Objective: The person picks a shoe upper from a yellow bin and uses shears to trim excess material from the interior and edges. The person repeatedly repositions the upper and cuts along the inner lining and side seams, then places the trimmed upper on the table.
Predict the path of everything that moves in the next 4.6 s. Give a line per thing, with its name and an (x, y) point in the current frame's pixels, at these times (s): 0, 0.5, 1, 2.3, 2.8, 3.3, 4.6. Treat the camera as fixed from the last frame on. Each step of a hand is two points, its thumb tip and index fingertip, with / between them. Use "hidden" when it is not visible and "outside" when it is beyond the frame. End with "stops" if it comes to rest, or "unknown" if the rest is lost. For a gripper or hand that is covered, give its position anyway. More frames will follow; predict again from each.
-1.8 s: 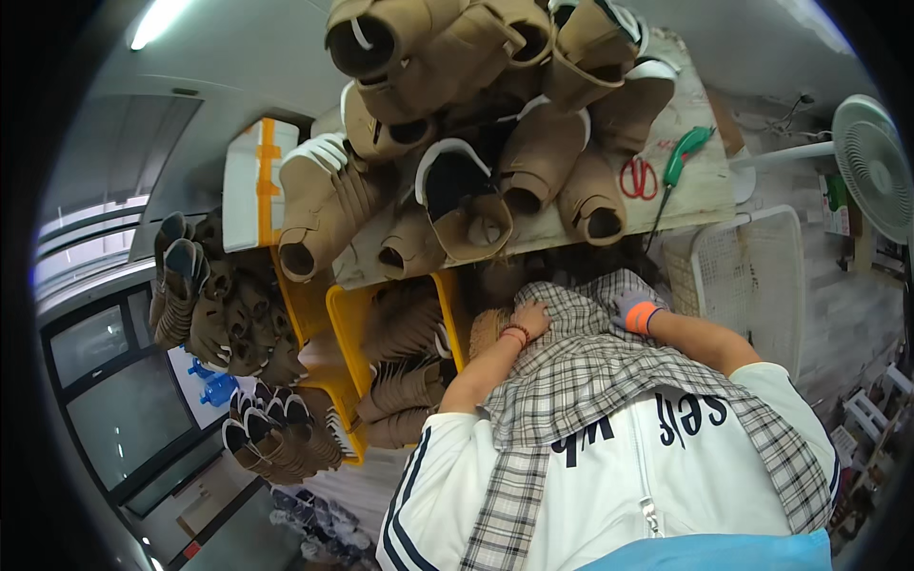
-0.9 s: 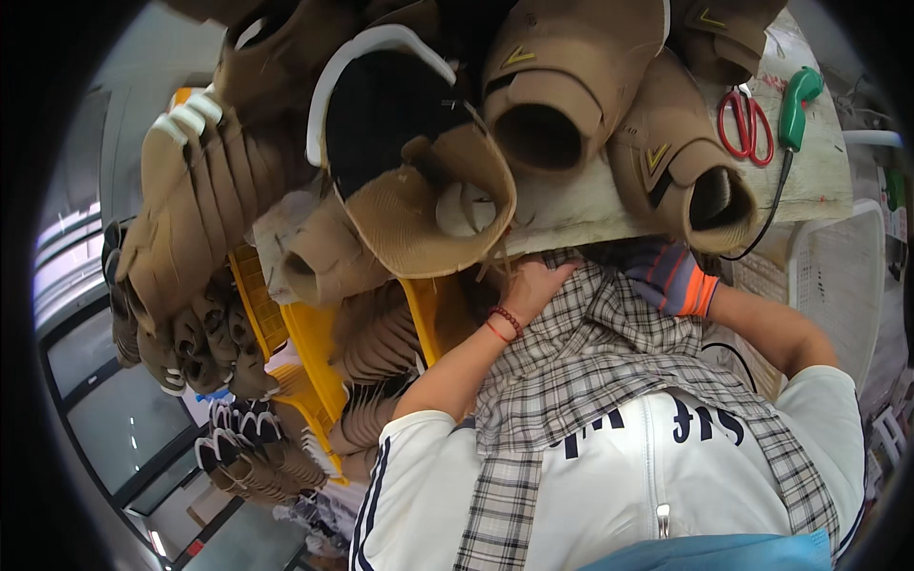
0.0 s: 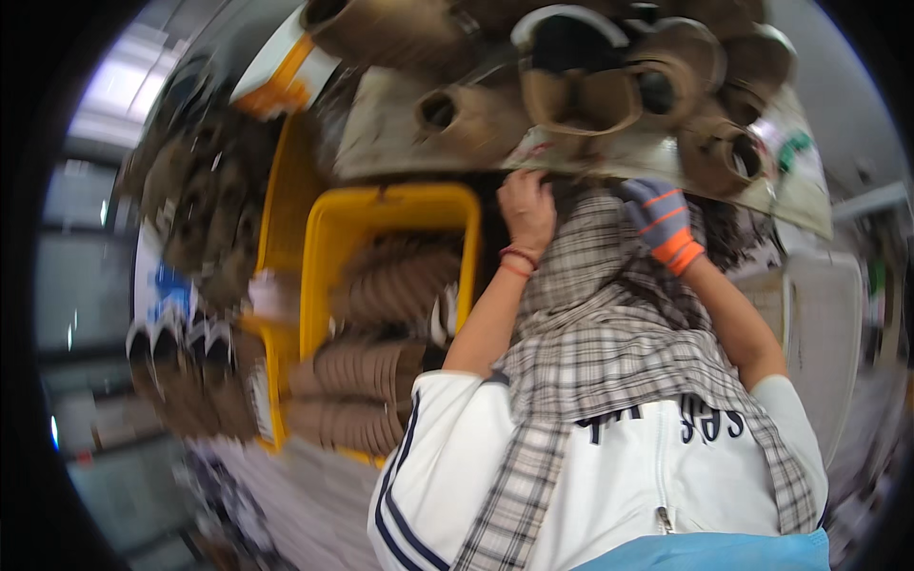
nested stack of brown shoe uppers: (364, 371) (364, 371) (367, 369) (410, 379) (385, 396) (379, 375) (379, 375)
left hand: (547, 188)/(543, 173) (401, 323)/(384, 315) (406, 391)/(377, 397) (389, 405)/(369, 402) (348, 423)/(345, 432) (423, 409)/(402, 408) (467, 253)/(451, 247)
right hand: (632, 205)/(632, 185) (652, 204)/(650, 174) (656, 199)/(655, 173) (660, 199)/(658, 174) (651, 195)/(650, 170) (656, 197)/(653, 172) (669, 205)/(669, 174)

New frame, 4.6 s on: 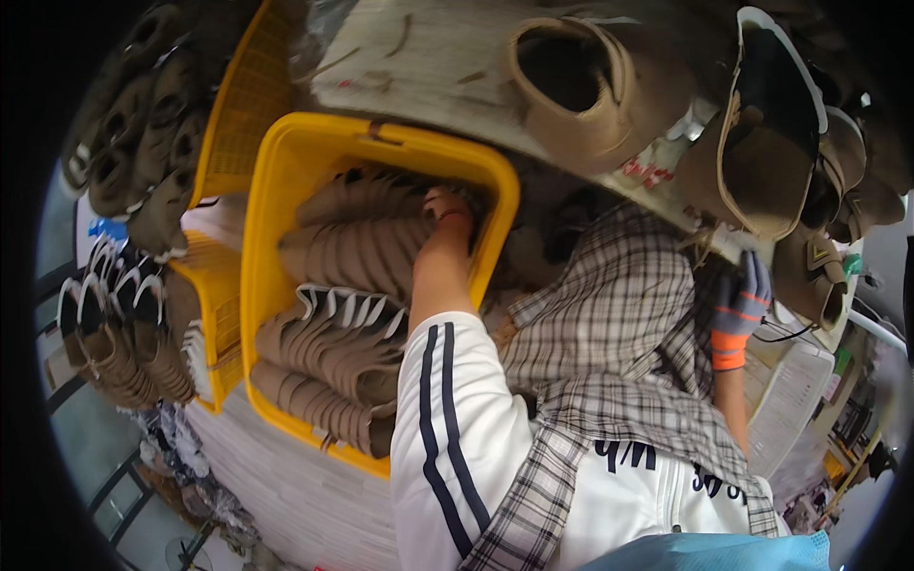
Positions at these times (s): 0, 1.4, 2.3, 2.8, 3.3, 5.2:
red-handled shears: hidden hidden hidden hidden (851, 291) (744, 377)
brown shoe upper with white trim: (764, 128) (764, 128) (764, 128) (764, 128) (764, 128) (610, 338)
nested stack of brown shoe uppers: (336, 347) (336, 347) (342, 362) (350, 348) (372, 377) (372, 377)
nested stack of brown shoe uppers: (357, 257) (372, 286) (391, 275) stops
left hand: (455, 203)/(436, 190) (427, 269)/(423, 244) (317, 347)/(289, 356) (342, 333)/(314, 349) (343, 292)/(324, 277) (516, 324)/(544, 313)
right hand: (731, 278)/(751, 253) (724, 266)/(743, 242) (727, 248)/(746, 227) (728, 250)/(744, 226) (791, 336)/(797, 321) (725, 388)/(755, 363)

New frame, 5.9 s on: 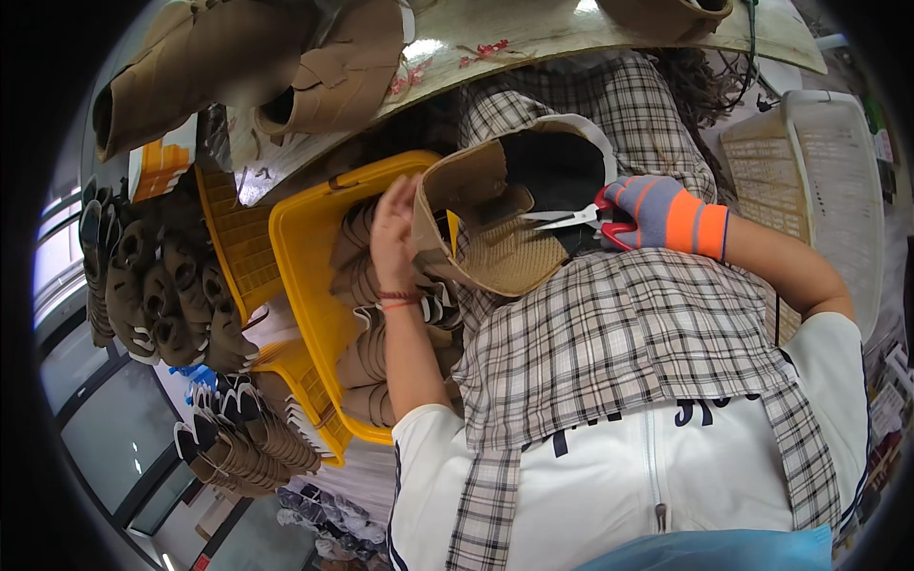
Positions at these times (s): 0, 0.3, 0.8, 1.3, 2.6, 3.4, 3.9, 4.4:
red-handled shears: (593, 216) (605, 183) (548, 159) (554, 157) (550, 175) (531, 231) (522, 238) (562, 199)
brown shoe upper with white trim: (511, 204) (512, 201) (506, 199) (508, 196) (497, 200) (488, 242) (487, 245) (489, 223)
left hand: (400, 203)/(409, 177) (441, 194)/(446, 173) (443, 197)/(464, 187) (436, 196)/(454, 174) (435, 223)/(451, 225) (465, 293)/(472, 278) (471, 294)/(484, 280) (470, 278)/(477, 263)
right hand: (607, 235)/(611, 208) (628, 201)/(626, 169) (581, 159)/(565, 130) (580, 164)/(569, 128) (580, 185)/(574, 150) (569, 229)/(551, 210) (553, 229)/(545, 214) (592, 207)/(580, 179)

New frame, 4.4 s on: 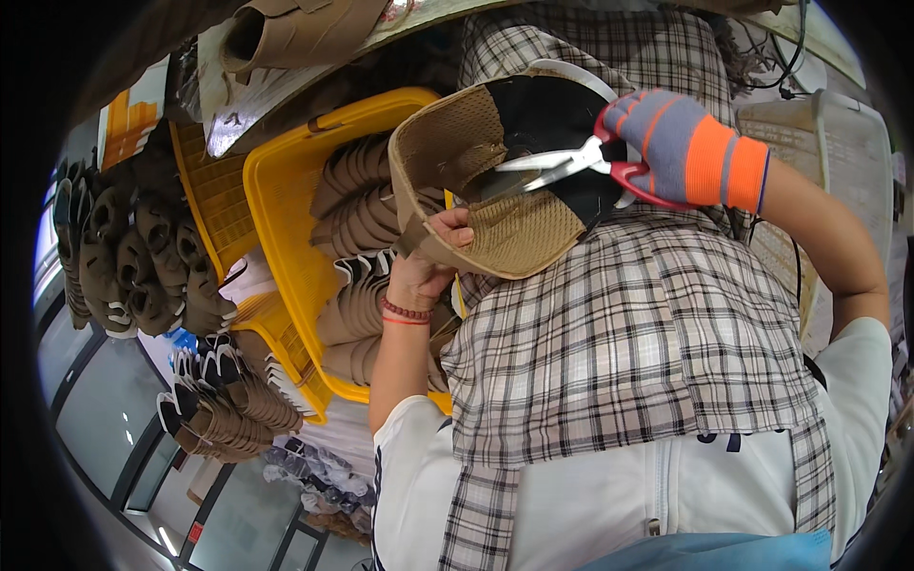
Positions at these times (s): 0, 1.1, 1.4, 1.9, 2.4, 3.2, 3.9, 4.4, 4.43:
red-handled shears: (591, 156) (558, 176) (551, 182) (555, 185) (563, 150) (541, 161) (724, 56) hidden hidden
brown shoe upper with white trim: (497, 174) (511, 178) (510, 177) (516, 176) (539, 155) (558, 142) (585, 105) (597, 152) (597, 152)
left hand: (470, 235)/(478, 218) (482, 231)/(486, 211) (480, 230)/(480, 210) (479, 227)/(482, 207) (421, 168)/(427, 144) (412, 168)/(424, 151) (427, 138)/(437, 112) (303, 110)/(263, 92) (292, 100)/(252, 82)
right hand: (620, 168)/(609, 135) (588, 206)/(590, 149) (583, 229)/(592, 162) (579, 203)/(602, 168) (576, 162)/(624, 181) (551, 179)/(600, 180) (702, 88)/(707, 77) unknown

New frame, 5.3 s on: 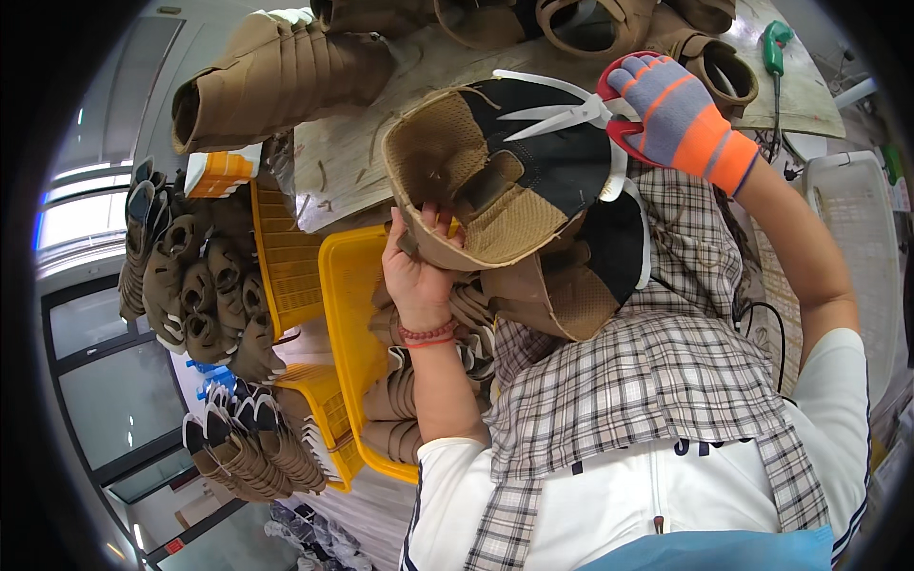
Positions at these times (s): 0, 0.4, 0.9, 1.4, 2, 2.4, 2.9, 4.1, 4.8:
red-handled shears: (596, 111) (567, 126) (526, 135) (523, 135) (527, 134) (589, 155) (579, 180) (545, 163) (536, 180)
brown shoe upper with white trim: (500, 171) (522, 179) (518, 178) (521, 182) (525, 183) (497, 182) stops
left hand: (397, 218)/(411, 221) (417, 207)/(429, 203) (415, 201)/(431, 196) (414, 202)/(431, 204) (417, 206)/(432, 209) (396, 236)/(418, 215) (400, 246)/(420, 218) (408, 246)/(424, 235) (414, 243)/(425, 236)
right hand: (619, 125)/(609, 91) (599, 126)/(586, 96) (567, 131)/(544, 97) (569, 131)/(544, 94) (563, 120)/(546, 94) (611, 161)/(604, 130) (629, 176)/(608, 143) (594, 179)/(583, 134) (575, 224)/(579, 157)

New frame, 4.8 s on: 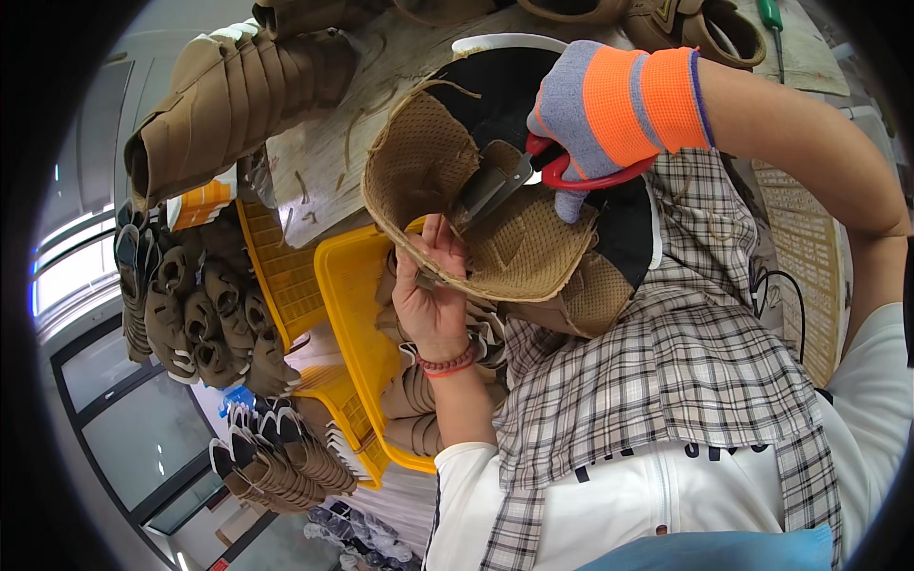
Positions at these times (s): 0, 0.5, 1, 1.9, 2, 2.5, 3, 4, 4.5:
red-handled shears: (526, 168) (555, 152) (516, 152) (538, 173) (565, 161) (633, 94) (649, 115) (635, 101) (615, 77)
brown shoe upper with white trim: (483, 171) (500, 170) (502, 181) (509, 178) (497, 179) (489, 129) (539, 121) (561, 138) (547, 119)
left hand: (402, 255)/(413, 245) (407, 238)/(412, 207) (400, 247)/(410, 219) (403, 238)/(417, 208) (403, 232)/(419, 206) (366, 196)/(384, 172) (394, 131)/(416, 114) (420, 125)/(440, 116) (422, 127)/(450, 116)
right hand: (576, 215)/(571, 136) (600, 166)/(618, 139) (569, 136)/(581, 109) (591, 168)/(597, 137) (613, 161)/(614, 136) (662, 135)/(654, 148) (673, 107)/(695, 167) (664, 120)/(690, 145) (647, 90)/(644, 54)

